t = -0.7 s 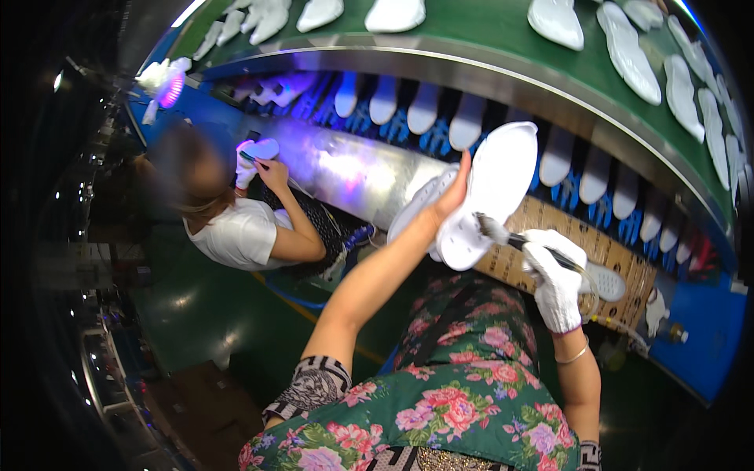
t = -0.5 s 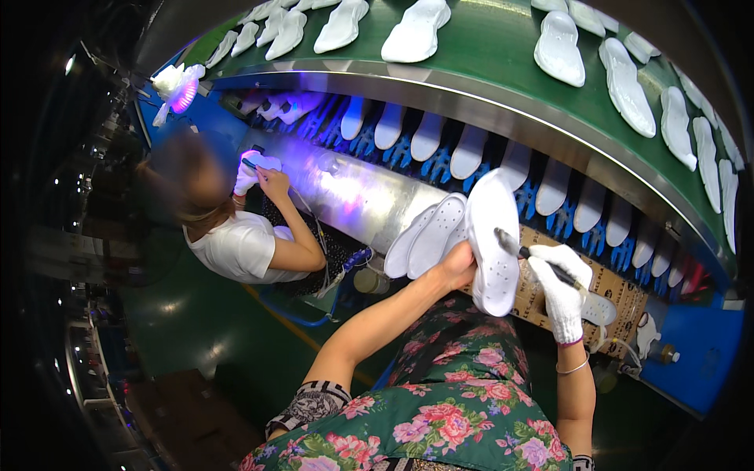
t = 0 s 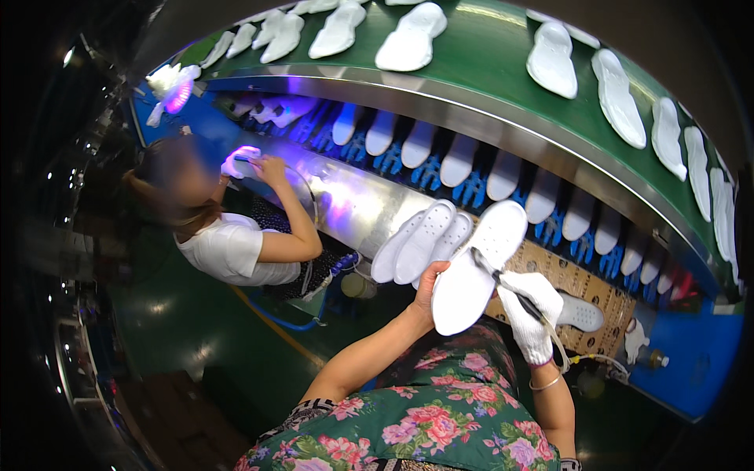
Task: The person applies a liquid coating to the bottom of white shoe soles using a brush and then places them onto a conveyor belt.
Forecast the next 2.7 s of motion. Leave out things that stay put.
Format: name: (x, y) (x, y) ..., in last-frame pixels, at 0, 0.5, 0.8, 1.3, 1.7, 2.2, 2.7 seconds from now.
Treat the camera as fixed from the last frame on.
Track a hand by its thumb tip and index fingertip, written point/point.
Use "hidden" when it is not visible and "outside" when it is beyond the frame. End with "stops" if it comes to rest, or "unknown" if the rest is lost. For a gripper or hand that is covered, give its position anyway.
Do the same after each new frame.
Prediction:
white shoe sole: (477, 267) (493, 269) (489, 262) (483, 241) (476, 212) (475, 206) (516, 213)
black-handled glue brush with feed tube: (509, 286) (532, 271) (513, 272) (519, 262) (501, 271) (509, 296) (485, 309)
left hand: (441, 260)/(481, 255) (465, 260)/(501, 256) (466, 255)/(502, 253) (445, 231)/(495, 227) (435, 212)/(505, 217) (442, 199)/(498, 197) (472, 192)/(532, 213)
right hand: (503, 292)/(507, 279) (521, 271)/(527, 250) (510, 277)/(515, 263) (508, 273)/(512, 261) (496, 284)/(497, 274) (486, 295)/(490, 278) (479, 316)/(477, 306)

